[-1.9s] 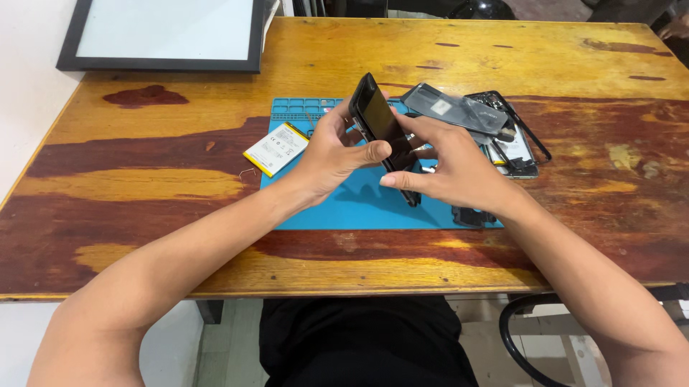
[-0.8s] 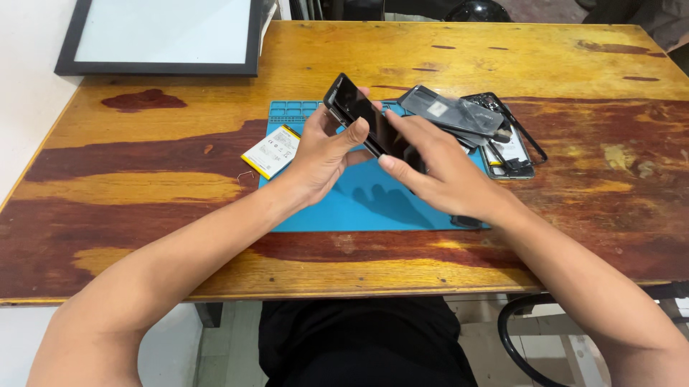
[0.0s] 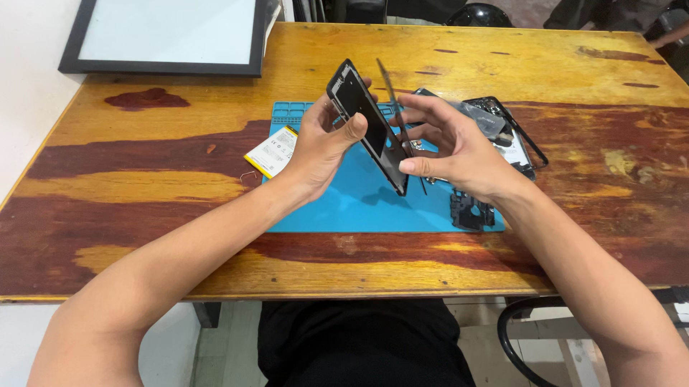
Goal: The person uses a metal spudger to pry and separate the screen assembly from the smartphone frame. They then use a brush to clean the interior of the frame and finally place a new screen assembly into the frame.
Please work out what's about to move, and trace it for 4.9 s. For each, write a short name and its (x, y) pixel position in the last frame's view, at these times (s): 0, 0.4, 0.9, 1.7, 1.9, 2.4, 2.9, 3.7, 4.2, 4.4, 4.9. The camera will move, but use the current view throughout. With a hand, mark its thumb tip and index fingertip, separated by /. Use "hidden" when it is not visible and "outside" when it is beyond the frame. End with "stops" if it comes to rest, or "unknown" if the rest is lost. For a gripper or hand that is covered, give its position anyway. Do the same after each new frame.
smartphone midframe: (368, 127) (371, 129) (372, 136) (371, 134) (373, 136) (371, 138) (372, 142) (360, 143) (363, 141) (364, 138) (357, 145)
black phone screen panel: (402, 127) (406, 124) (395, 135) (410, 125) (403, 129) (390, 136) (393, 139) (400, 134) (401, 133) (396, 139) (393, 127)
left hand: (362, 120)/(367, 84) (363, 117)/(369, 86) (367, 121)/(373, 104) (354, 103)/(370, 95) (355, 106)/(370, 98) (355, 108)/(367, 107) (359, 107)/(370, 111) (332, 94)/(369, 103) (338, 106)/(364, 99) (344, 112)/(364, 97) (327, 101)/(374, 104)
right hand: (402, 170)/(397, 102) (399, 165)/(406, 93) (398, 180)/(399, 101) (408, 155)/(409, 95) (402, 164)/(405, 100) (396, 174)/(396, 106) (395, 169)/(396, 111) (400, 179)/(401, 101) (397, 170)/(401, 98) (396, 176)/(397, 103) (395, 178)/(409, 89)

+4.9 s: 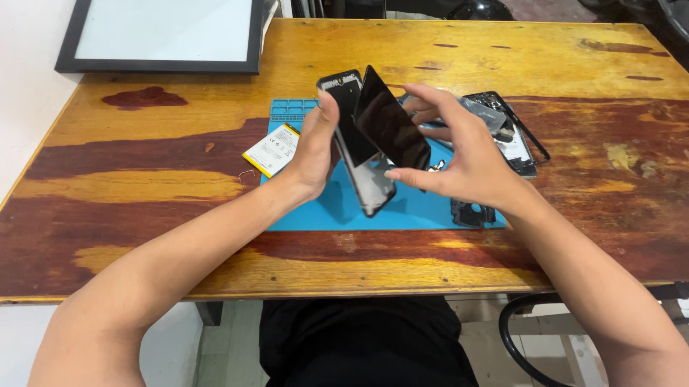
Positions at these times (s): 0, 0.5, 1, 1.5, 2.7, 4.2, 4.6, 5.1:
smartphone midframe: (355, 143) (345, 149) (348, 151) (353, 158) (365, 152) (370, 148) (369, 142) (418, 111)
black phone screen panel: (392, 125) (395, 162) (390, 164) (382, 175) (383, 145) (378, 149) (373, 140) hidden
left hand: (324, 98)/(373, 101) (324, 68)/(372, 120) (329, 72)/(369, 121) (336, 75)/(379, 109) (349, 94)/(366, 111) (393, 172)/(380, 107) (400, 168)/(369, 110) (372, 122)/(377, 116)
right hand: (395, 176)/(408, 86) (411, 173)/(380, 165) (405, 173)/(375, 167) (401, 188)/(368, 178) (383, 193)/(372, 130) (382, 199)/(378, 108) (376, 202)/(375, 121) (427, 138)/(415, 104)

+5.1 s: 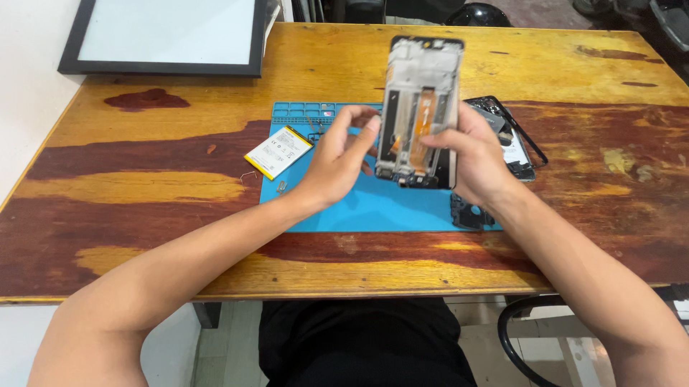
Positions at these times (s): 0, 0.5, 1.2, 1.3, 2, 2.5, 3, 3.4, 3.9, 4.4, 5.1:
smartphone midframe: (420, 113) (427, 112) (419, 117) (419, 121) (381, 129) (363, 114) (363, 117) (365, 119) (390, 128) (396, 129) (403, 135)
black phone screen panel: hidden hidden hidden hidden (437, 113) (450, 102) (437, 113) (433, 114) (411, 138) stops
left hand: (375, 124)/(380, 118) (401, 150)/(389, 136) (396, 165)/(398, 136) (405, 164)/(385, 106) (406, 171)/(392, 107) (375, 138)/(377, 80) (371, 149)/(384, 83) (373, 154)/(384, 86) (402, 170)/(403, 103) (400, 169)/(401, 120) (406, 173)/(406, 123)
right hand: (428, 140)/(416, 107) (444, 135)/(421, 96) (439, 136)/(416, 97) (438, 135)/(420, 94) (475, 85)/(419, 94) (471, 83)/(453, 60) (451, 101)/(449, 62) (445, 103)/(444, 65) (413, 132)/(414, 90) (416, 127)/(426, 85) (414, 128)/(416, 89)

